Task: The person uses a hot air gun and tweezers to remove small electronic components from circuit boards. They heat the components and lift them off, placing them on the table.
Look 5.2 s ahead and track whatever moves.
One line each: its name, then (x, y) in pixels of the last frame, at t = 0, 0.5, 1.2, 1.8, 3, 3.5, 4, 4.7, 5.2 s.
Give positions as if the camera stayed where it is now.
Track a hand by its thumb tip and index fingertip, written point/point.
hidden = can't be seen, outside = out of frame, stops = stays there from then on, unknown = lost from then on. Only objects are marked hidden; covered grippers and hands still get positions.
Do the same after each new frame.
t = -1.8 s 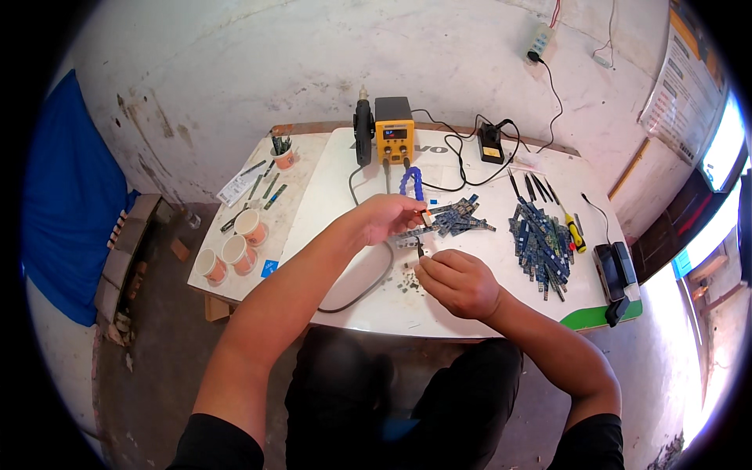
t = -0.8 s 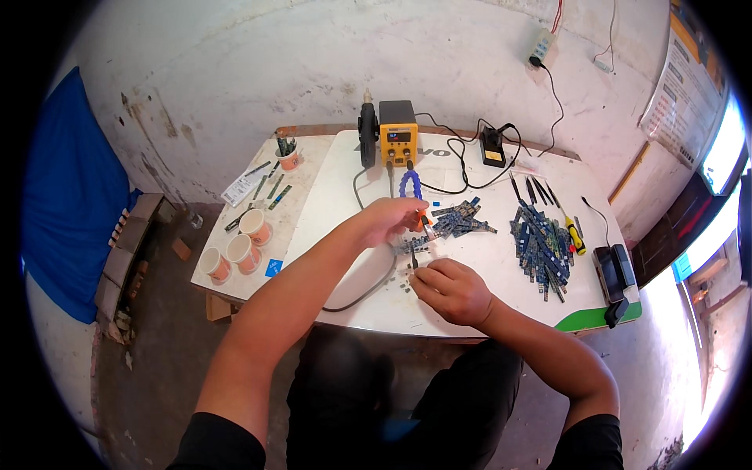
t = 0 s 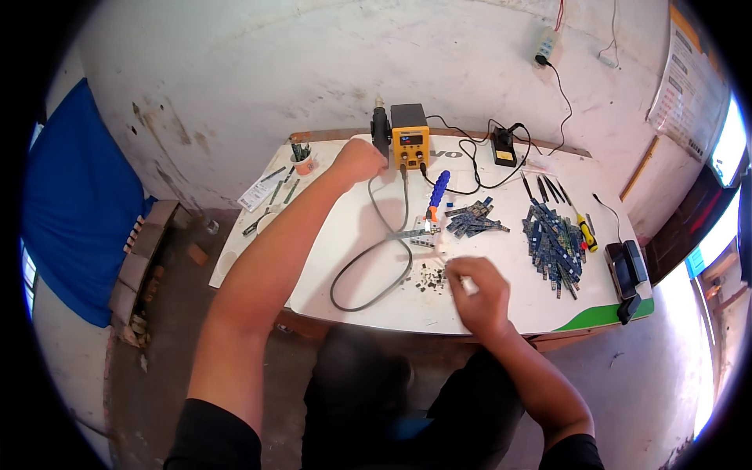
black hot air gun: (381, 132) (381, 132) (381, 132) (390, 130) (304, 261) (298, 305) (313, 284) (285, 194) (323, 223)
black curved tweezers: (450, 257) (459, 256) (451, 260) (478, 237) hidden hidden (340, 307) (488, 217) (486, 230)
left hand: (389, 164)/(381, 173) (394, 237)/(407, 237) (420, 236)/(399, 242) (385, 152)/(371, 162) (281, 291)/(265, 261) (281, 304)/(268, 278) (294, 289)/(297, 262) (237, 170)/(255, 178) (285, 204)/(298, 209)
right hand: (456, 275)/(456, 268) (461, 239)/(456, 238) (447, 246)/(441, 243) (478, 221)/(472, 219) (335, 323)/(342, 322) (325, 318)/(324, 309) (335, 305)/(333, 301) (517, 200)/(495, 203) (509, 216)/(489, 218)

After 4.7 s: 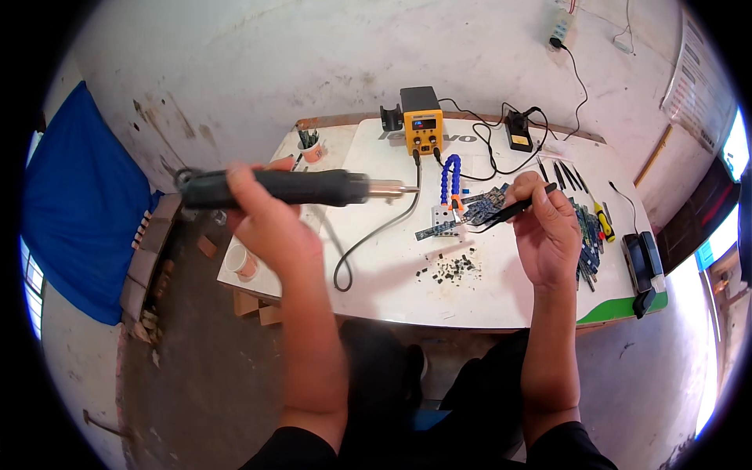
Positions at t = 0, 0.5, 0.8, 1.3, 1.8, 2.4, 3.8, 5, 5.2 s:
black hot air gun: (294, 188) (335, 222) (337, 233) (339, 233) (381, 264) (437, 279) (411, 277) (319, 456) outside
black curved tweezers: (513, 209) (509, 223) (515, 216) (512, 228) (400, 211) (440, 218) (410, 234) (374, 283) (221, 302)
left hand: (240, 163)/(260, 171) (294, 199)/(308, 202) (307, 207)/(309, 208) (304, 218)/(298, 201) (380, 258)/(355, 239) (258, 321)/(191, 290) (327, 272)/(323, 258) (247, 405)/(238, 345) (278, 414)/(253, 343)
right hand: (544, 193)/(520, 195) (533, 209)/(513, 210) (530, 215)/(517, 202) (511, 226)/(510, 204) (409, 271)/(403, 232) (442, 259)/(439, 234) (427, 274)/(413, 246) (465, 344)/(404, 317) (334, 360)/(271, 327)

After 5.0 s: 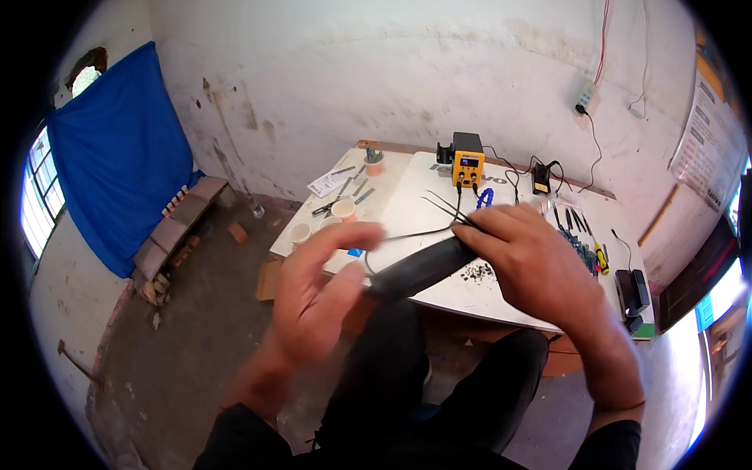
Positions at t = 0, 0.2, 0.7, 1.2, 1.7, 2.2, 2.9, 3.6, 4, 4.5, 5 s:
black hot air gun: (437, 263) (395, 241) (167, 234) (137, 294) (133, 311) (147, 325) (134, 292) (188, 254) (324, 249) (387, 226) (414, 209)
black curved tweezers: (455, 214) (390, 197) (358, 221) (418, 270) (459, 283) (466, 291) (469, 289) (454, 273) (333, 233) (405, 197) (446, 186)
left hand: (364, 274)/(373, 234) (390, 275)/(379, 238) (176, 253)/(187, 244) (127, 282)/(137, 283) (120, 306)/(128, 299) (129, 319)/(139, 315) (125, 285)/(138, 286) (187, 257)/(191, 253) (316, 269)/(313, 256) (322, 240)/(320, 227) (419, 207)/(417, 204)
right hand: (493, 255)/(466, 232) (443, 230)/(411, 215) (384, 257)/(358, 239) (421, 300)/(418, 284) (457, 306)/(455, 295) (462, 312)/(461, 303) (465, 309)/(464, 301) (449, 304)/(444, 291) (348, 274)/(328, 240) (409, 240)/(404, 214) (438, 228)/(443, 196)

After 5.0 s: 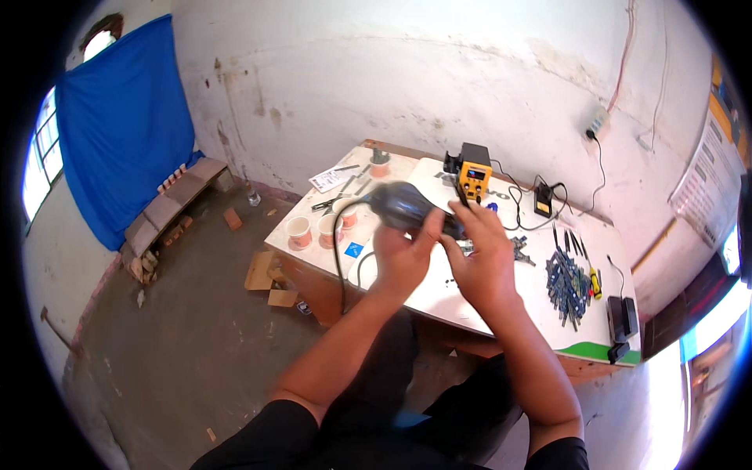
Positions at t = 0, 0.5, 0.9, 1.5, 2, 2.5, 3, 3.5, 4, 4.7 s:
black hot air gun: (425, 215) (419, 222) (410, 235) (416, 237) (411, 240) (414, 240) stops
black curved tweezers: (461, 195) (537, 230) (514, 248) (526, 245) (512, 232) (503, 243) (501, 246) stops
left hand: (431, 214)/(428, 210) (421, 212)/(416, 211) (396, 225)/(393, 220) (405, 232)/(397, 216) (420, 243)/(395, 214) (427, 246)/(394, 213) stops
right hand: (448, 238)/(457, 205) (530, 246)/(528, 242) (527, 251)/(531, 265) (530, 246)/(527, 239) (514, 233)/(514, 231) (504, 245)/(504, 239) (500, 246)/(500, 241) stops

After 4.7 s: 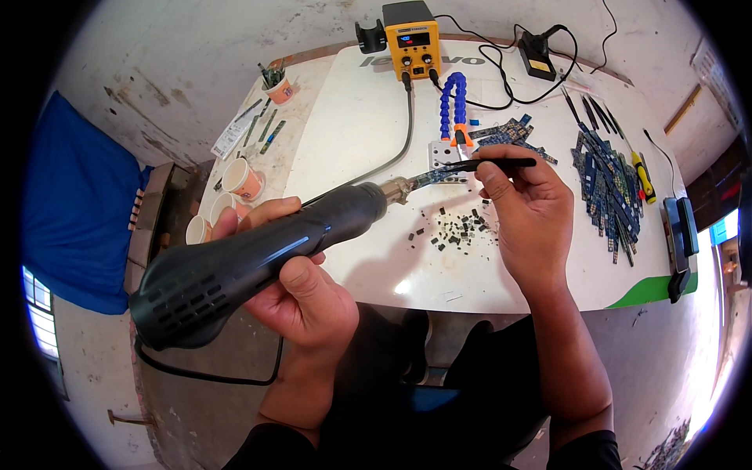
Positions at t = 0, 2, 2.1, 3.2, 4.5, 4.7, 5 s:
black hot air gun: (269, 251) (240, 247) (236, 247) (244, 253) (259, 247) (261, 243) (263, 242)
black curved tweezers: (486, 164) (491, 144) (491, 143) (488, 155) (471, 141) (468, 143) (463, 146)
left hand: (290, 271)/(221, 204) (248, 258)/(189, 195) (250, 256)/(188, 194) (267, 269)/(195, 202) (280, 263)/(209, 195) (286, 257)/(212, 193) (285, 256)/(214, 191)
right hand: (484, 168)/(480, 156) (485, 152)/(486, 138) (485, 151)/(486, 137) (481, 161)/(484, 140) (466, 152)/(466, 136) (463, 154)/(462, 136) (461, 156)/(459, 141)

